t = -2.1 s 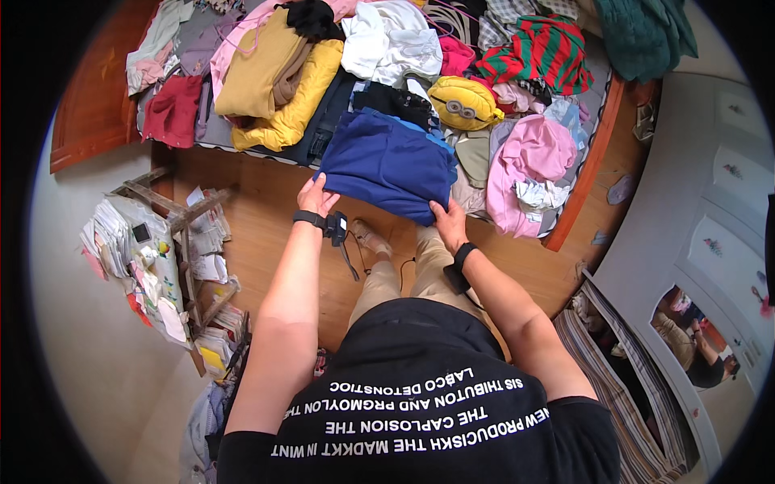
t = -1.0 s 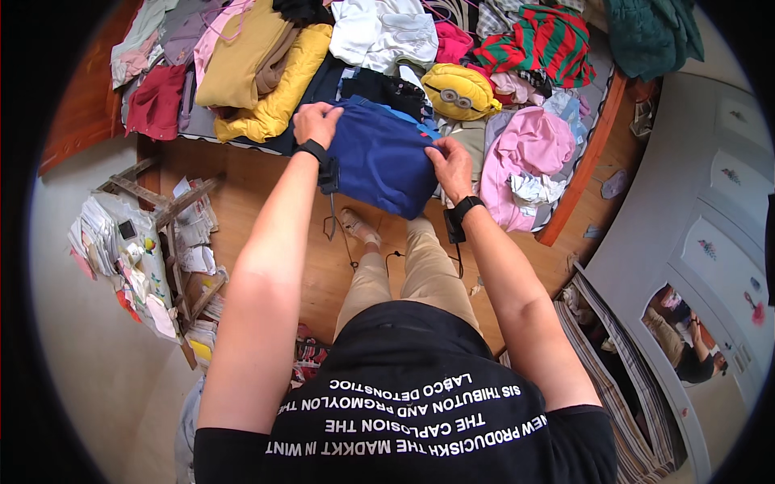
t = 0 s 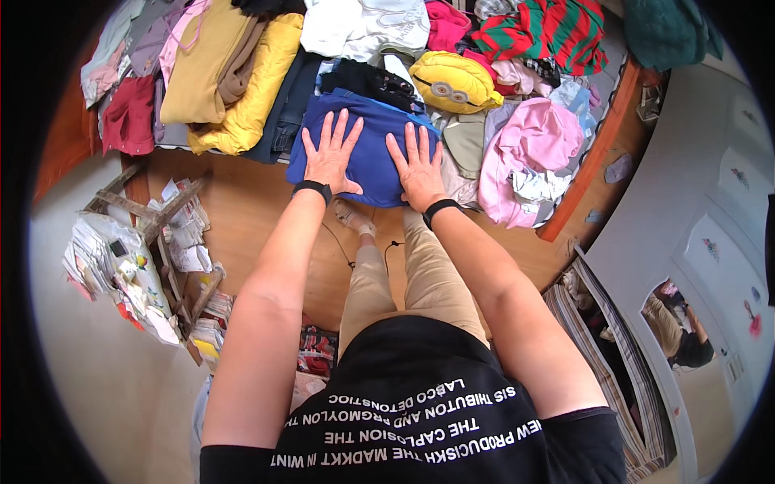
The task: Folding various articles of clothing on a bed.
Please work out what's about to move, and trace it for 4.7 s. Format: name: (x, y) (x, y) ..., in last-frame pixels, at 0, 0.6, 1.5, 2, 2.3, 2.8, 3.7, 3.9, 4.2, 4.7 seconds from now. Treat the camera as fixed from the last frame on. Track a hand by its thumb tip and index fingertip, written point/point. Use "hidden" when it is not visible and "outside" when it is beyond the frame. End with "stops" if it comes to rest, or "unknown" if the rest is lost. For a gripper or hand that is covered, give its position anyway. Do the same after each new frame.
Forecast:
navy blue garment: (367, 148) (385, 426) stops
pink shirt: (529, 150) (551, 142) (402, 437) (327, 450) (319, 428) outside outside outside outside outside
left hand: (355, 192)/(362, 118) (338, 204)/(335, 162) (324, 306)/(326, 278) (255, 314)/(274, 297) (238, 337)/(232, 304) (285, 426)/(297, 410) (147, 385)/(134, 376) (142, 378)/(124, 372) (115, 366)/(105, 355) (134, 395)/(133, 375)
right hand: (406, 195)/(390, 136) (493, 147)/(511, 139) (357, 416)/(335, 405) (329, 422)/(331, 416) (370, 377)/(360, 356) (330, 433)/(258, 430) outside/(328, 458) outside outside unknown

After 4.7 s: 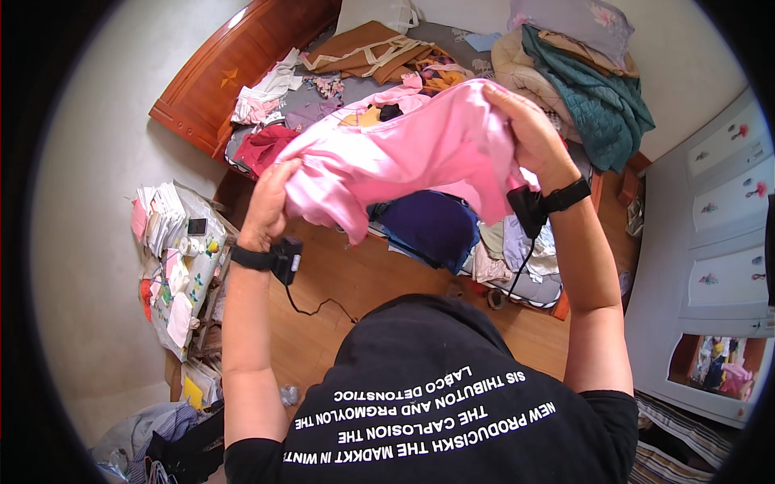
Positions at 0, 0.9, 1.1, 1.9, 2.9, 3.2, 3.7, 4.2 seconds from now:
pink shirt: (402, 155) (411, 202) (394, 206) (389, 138) (419, 240) (420, 240) (440, 215) (429, 225)
left hand: (294, 160)/(309, 156) (396, 181)/(393, 131) (366, 168)/(377, 151) (316, 86)/(329, 72) (368, 304)/(377, 304) (366, 292)/(377, 294) (415, 188)/(427, 175) (393, 240)/(379, 250)
right hand: (488, 88)/(472, 92) (408, 169)/(393, 156) (423, 197)/(414, 186) (468, 88)/(455, 74) (454, 307)/(448, 301) (451, 303)/(445, 298) (472, 253)/(472, 247) (447, 266)/(450, 270)

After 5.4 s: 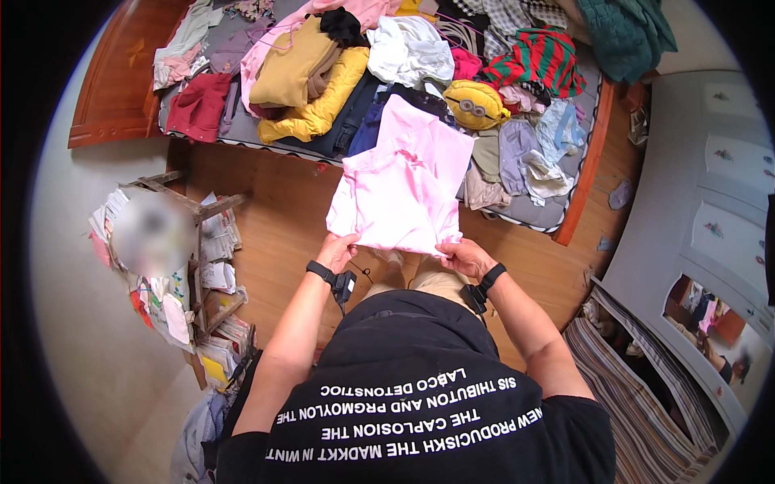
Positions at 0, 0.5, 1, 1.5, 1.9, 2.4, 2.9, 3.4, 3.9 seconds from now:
pink shirt: (402, 179) (418, 147) (414, 147) (403, 148) (409, 149) stops
pale blue underwear: (545, 172) (545, 172) (545, 172) (545, 172) (545, 172) (545, 172) (545, 172) (546, 173) (550, 153)
left hand: (359, 235)/(356, 228) (373, 148)/(374, 145) (374, 149)/(346, 143) (361, 159)/(353, 158) (372, 171)/(347, 149) (388, 192)/(403, 147) (385, 177)/(386, 142) (362, 238)/(360, 219) (368, 284)/(363, 272)
right hand: (438, 244)/(437, 241) (463, 185)/(456, 187) (470, 169)/(466, 173) (434, 190)/(437, 191) (446, 191)/(464, 177) (429, 195)/(417, 159) (507, 184)/(510, 164) (540, 182)/(542, 180) (571, 166)/(571, 170)

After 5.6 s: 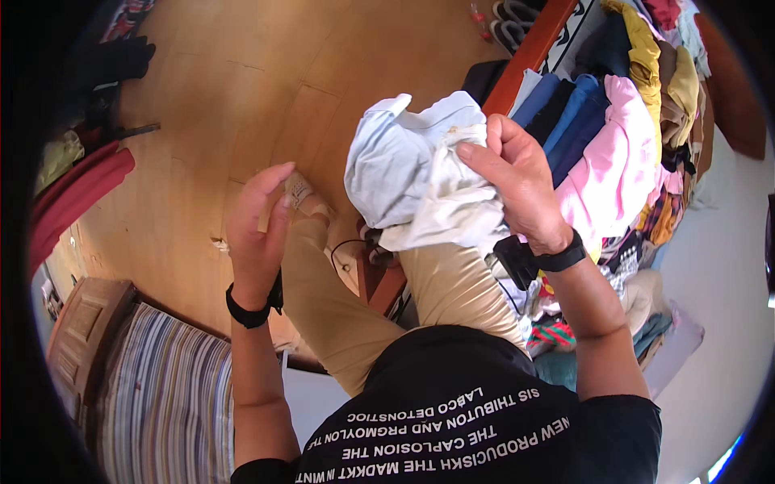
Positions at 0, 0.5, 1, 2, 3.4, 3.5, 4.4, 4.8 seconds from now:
pale blue underwear: (390, 157) (501, 338) (531, 340) (524, 347) (466, 313) (474, 320) (480, 333) (531, 385)
white underwear: (454, 200) (498, 321) (525, 310) (536, 284) stops
left hand: (283, 198)/(286, 169) (474, 309)/(467, 270) (501, 304)/(500, 270) (496, 326)/(499, 277) (423, 280)/(414, 246) (420, 288)/(409, 252) (445, 296)/(430, 260) (498, 343)/(507, 285)
right hand: (461, 150)/(498, 161) (507, 312)/(528, 311) (545, 305)/(569, 286) (538, 314)/(529, 280) (490, 287)/(494, 282) (521, 286)/(529, 283) (491, 310)/(488, 292) (534, 315)/(536, 309)

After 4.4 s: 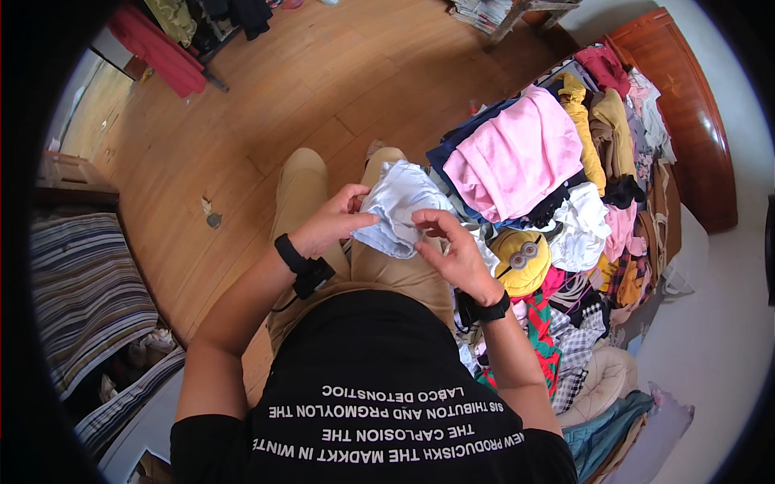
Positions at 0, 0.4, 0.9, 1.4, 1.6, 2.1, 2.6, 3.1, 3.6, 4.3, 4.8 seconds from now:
pale blue underwear: (400, 208) (451, 201) (618, 206) (553, 139) (547, 147) (560, 177) stops
white underwear: (482, 248) (482, 248) (482, 248) (482, 248) (482, 248) (482, 248) (503, 270) (513, 269) (523, 256) (522, 212) (515, 227)
left hand: (377, 215)/(375, 193) (415, 207)/(432, 159) (522, 175)/(535, 152) (523, 143)/(546, 120) (516, 195)/(559, 171) (498, 192)/(543, 169) (473, 270)/(501, 248) (517, 233)/(514, 228) (502, 200)/(511, 202) (493, 140)/(498, 133) (510, 151)/(525, 153)
right hand: (420, 250)/(419, 211) (462, 222)/(461, 199) (572, 196)/(575, 175) (548, 174)/(559, 167) (549, 180)/(560, 167) (492, 273)/(505, 263) (538, 290)/(546, 286) (561, 307)/(576, 299) (549, 308)/(555, 299) (561, 279)/(561, 274) (562, 267)/(556, 255)

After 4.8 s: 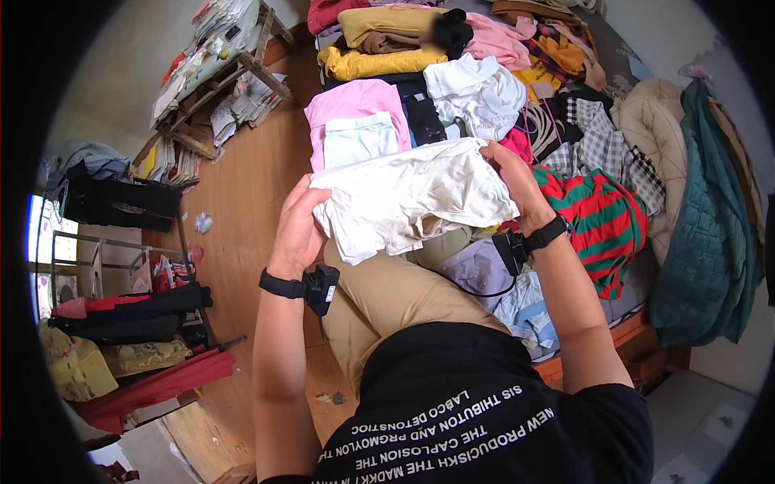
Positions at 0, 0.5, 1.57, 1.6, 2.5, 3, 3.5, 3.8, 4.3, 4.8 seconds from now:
white underwear: (412, 197) (390, 216) (363, 141) stops
yellow Minion bag: (461, 181) (461, 181) (461, 181) (461, 181) (492, 184) (491, 280) (500, 289) stops
red and green striped garment: (596, 226) (596, 226) (596, 226) (596, 226) (596, 226) (596, 226) (596, 220) (595, 216) (457, 249) (348, 268)
left hand: (326, 192)/(338, 171) (375, 190)/(373, 169) (325, 109)/(313, 100) (322, 110)/(306, 101) (382, 155)/(371, 121) (387, 219)/(389, 197) (397, 252)/(404, 233) (388, 252)/(397, 237) (392, 236)/(413, 228) (262, 257)/(283, 233)
right hand: (483, 151)/(469, 151) (420, 185)/(398, 169) (436, 203)/(428, 198) (441, 208)/(433, 203) (507, 202)/(526, 176) (552, 223)/(541, 217) (584, 229)/(607, 230) (588, 213)/(592, 215) (392, 359)/(391, 352) (469, 190)/(465, 187)

